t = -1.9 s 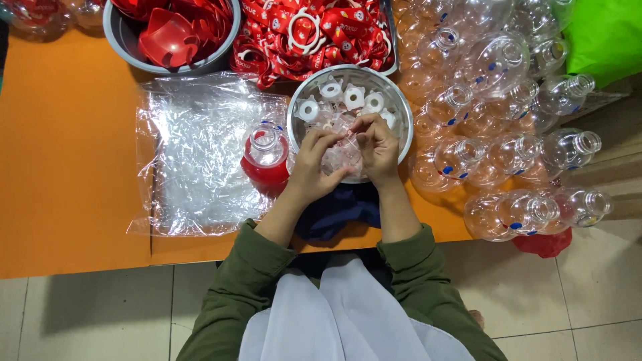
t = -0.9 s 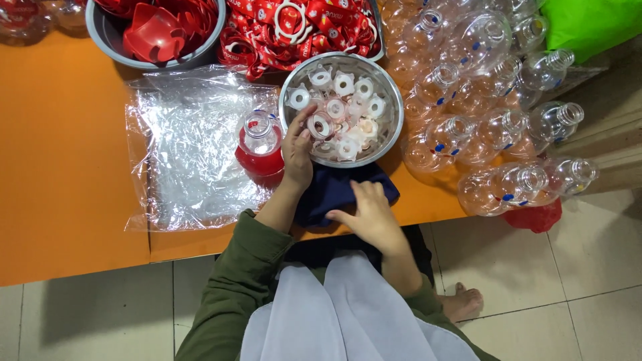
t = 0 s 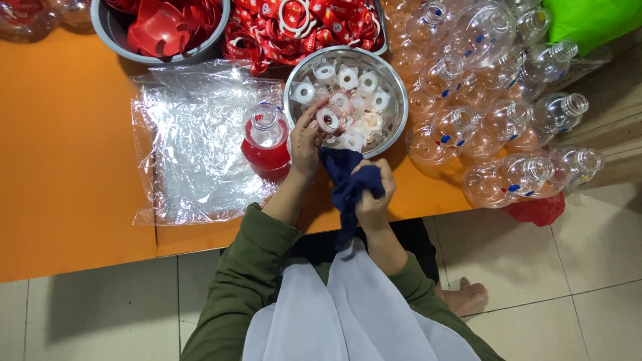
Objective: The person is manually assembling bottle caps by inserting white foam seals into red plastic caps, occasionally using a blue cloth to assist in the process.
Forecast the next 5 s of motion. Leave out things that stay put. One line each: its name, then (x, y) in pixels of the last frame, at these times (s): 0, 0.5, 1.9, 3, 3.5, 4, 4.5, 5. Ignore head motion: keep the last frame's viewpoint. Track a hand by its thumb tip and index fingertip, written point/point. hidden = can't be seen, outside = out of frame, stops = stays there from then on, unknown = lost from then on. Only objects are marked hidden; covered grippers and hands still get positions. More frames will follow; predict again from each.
dark blue cloth: (349, 186) (339, 193) (357, 182) (335, 161) (336, 180) (344, 169) (336, 164) (331, 163)
clear cap with white ring seal: (328, 119) (324, 117) (341, 126) (330, 119) (330, 122) (335, 128) (335, 121) (327, 124)
left hand: (313, 122)/(323, 97) (308, 118)/(320, 93) (331, 134)/(333, 95) (324, 124)/(324, 94) (337, 131)/(320, 89) (342, 140)/(334, 104) (333, 132)/(323, 90) (315, 128)/(309, 89)
right hand: (361, 169)/(358, 181) (322, 165)/(332, 157) (359, 145)/(351, 133) (339, 145)/(326, 132) (342, 153)/(336, 142) (353, 149)/(354, 137) (347, 144)/(344, 133) (341, 143)/(338, 125)

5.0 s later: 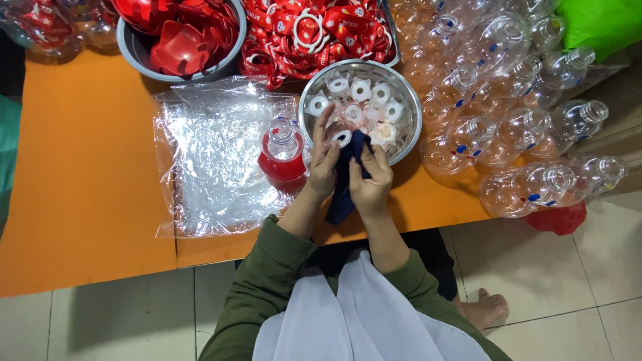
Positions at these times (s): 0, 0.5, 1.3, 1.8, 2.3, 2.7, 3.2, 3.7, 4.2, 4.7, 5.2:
dark blue cloth: (345, 175) (337, 183) (330, 190) (332, 186) (335, 191) (336, 193) (335, 193) (343, 186) (349, 188) (349, 185) (348, 192)
clear cap with white ring seal: (341, 137) (334, 143) (330, 149) (333, 148) (343, 146) (344, 139) (334, 141) (341, 145) (353, 150) (355, 148) (359, 155)
left hand: (329, 142)/(322, 104) (340, 147)/(326, 102) (327, 152)/(349, 128) (327, 145)/(339, 129) (333, 135)/(328, 125) (347, 153)/(337, 116) (354, 148)/(331, 116) (356, 150)/(344, 127) (364, 158)/(360, 135) (354, 159)/(363, 125) (355, 174)/(371, 132)
right hand: (355, 155)/(352, 138) (347, 161)/(345, 145) (341, 168)/(339, 152) (339, 170)/(334, 158) (348, 173)/(353, 158) (349, 163)/(348, 147) (353, 162)/(347, 144) (359, 159)/(353, 143) (373, 155)/(365, 141) (372, 161)/(371, 148) (365, 158)/(362, 145)

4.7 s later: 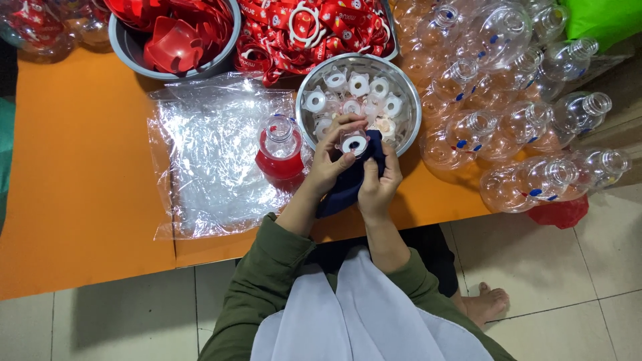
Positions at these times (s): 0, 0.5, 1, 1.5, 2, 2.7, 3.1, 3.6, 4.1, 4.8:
dark blue cloth: (349, 182) (347, 189) (343, 200) (371, 184) (363, 172) (356, 172) (355, 173) (343, 194) (345, 191) (358, 186)
clear cap with white ring seal: (354, 144) (358, 152) (351, 140) (344, 143) (347, 150) (342, 154) (340, 153) (339, 152) (335, 156) (345, 130)
left hand: (354, 156)/(362, 120) (355, 171)/(370, 128) (351, 153)/(356, 113) (326, 134)/(350, 121) (336, 140)/(348, 133) (332, 133)/(354, 144) (321, 134)/(344, 141) (323, 133)/(349, 140) (314, 133)/(348, 144) (347, 146)/(345, 109)
right hand: (372, 157)/(371, 144) (365, 154)/(361, 141) (349, 173)/(344, 166) (371, 159)/(378, 147) (361, 170)/(352, 153) (352, 174)/(340, 157) (357, 173)/(344, 156) (347, 174)/(338, 153) (347, 177)/(337, 160) (372, 164)/(373, 148)

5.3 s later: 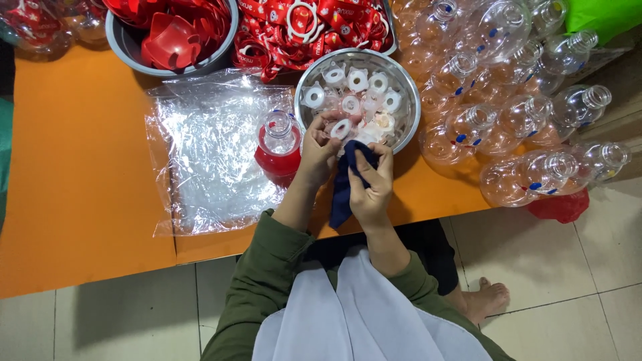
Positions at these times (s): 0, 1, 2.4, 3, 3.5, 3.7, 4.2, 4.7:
dark blue cloth: (344, 182) (345, 191) (344, 193) (371, 183) (369, 182) (355, 187) (348, 185) (348, 185)
left hand: (339, 140)/(342, 113) (332, 134)/(349, 122) (310, 134)/(330, 116) (319, 131)/(334, 114) (317, 129)/(333, 112) (318, 130)/(333, 114) (325, 131)/(338, 115) (328, 128)/(340, 112)
right hand: (353, 163)/(352, 148) (345, 167)/(343, 149) (344, 191)/(340, 181) (326, 184)/(323, 174) (324, 202)/(321, 184) (332, 195)/(327, 187) (376, 117)/(378, 111) (376, 117)/(373, 114)

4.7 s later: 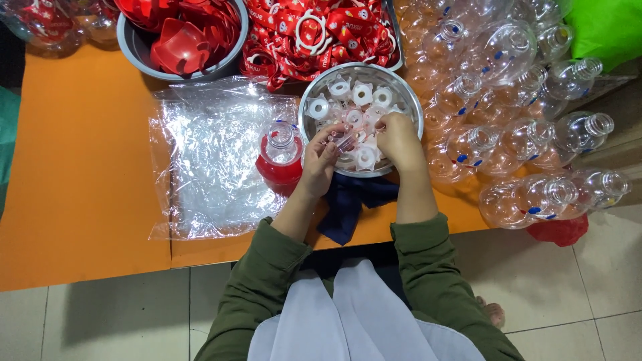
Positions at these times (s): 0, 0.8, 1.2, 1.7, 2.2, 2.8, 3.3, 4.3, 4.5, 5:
clear cap with white ring seal: (344, 139) (345, 141) (345, 137) (343, 133) (336, 129) stops
translucent pinkish round insert: (355, 118) (355, 118) (359, 119) (346, 127) (339, 128) stops
left hand: (331, 143)/(345, 127) (333, 145)/(345, 128) (338, 142)/(344, 120) (339, 135)/(341, 133) (324, 131)/(332, 126) (321, 130)/(332, 128) (347, 140)/(335, 123) (336, 137)/(329, 114) stops
right hand: (380, 132)/(377, 129) (368, 140)/(369, 134) (365, 129)/(369, 113) (359, 127)/(362, 122) (357, 128)/(362, 116) (355, 131)/(359, 126) (343, 128)/(345, 126) (338, 132)/(339, 131) (336, 131)/(335, 132) (342, 133)/(338, 128)

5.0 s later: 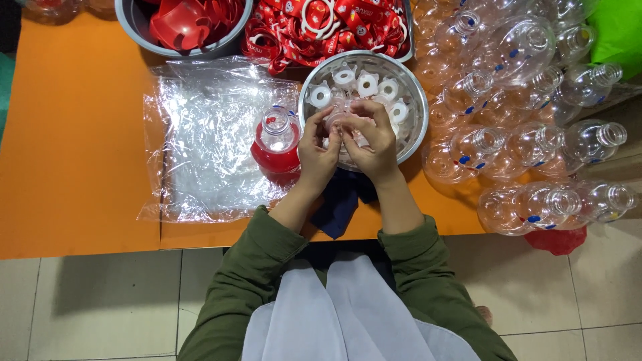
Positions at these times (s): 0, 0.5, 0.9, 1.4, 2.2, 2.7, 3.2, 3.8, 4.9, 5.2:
right hand: (344, 123)/(339, 117) (345, 123)/(347, 109) (344, 124)/(343, 111) (343, 123)/(344, 114) (347, 128)/(345, 122) (342, 124)/(351, 118) (346, 126)/(350, 107) (343, 128)/(347, 113) stops

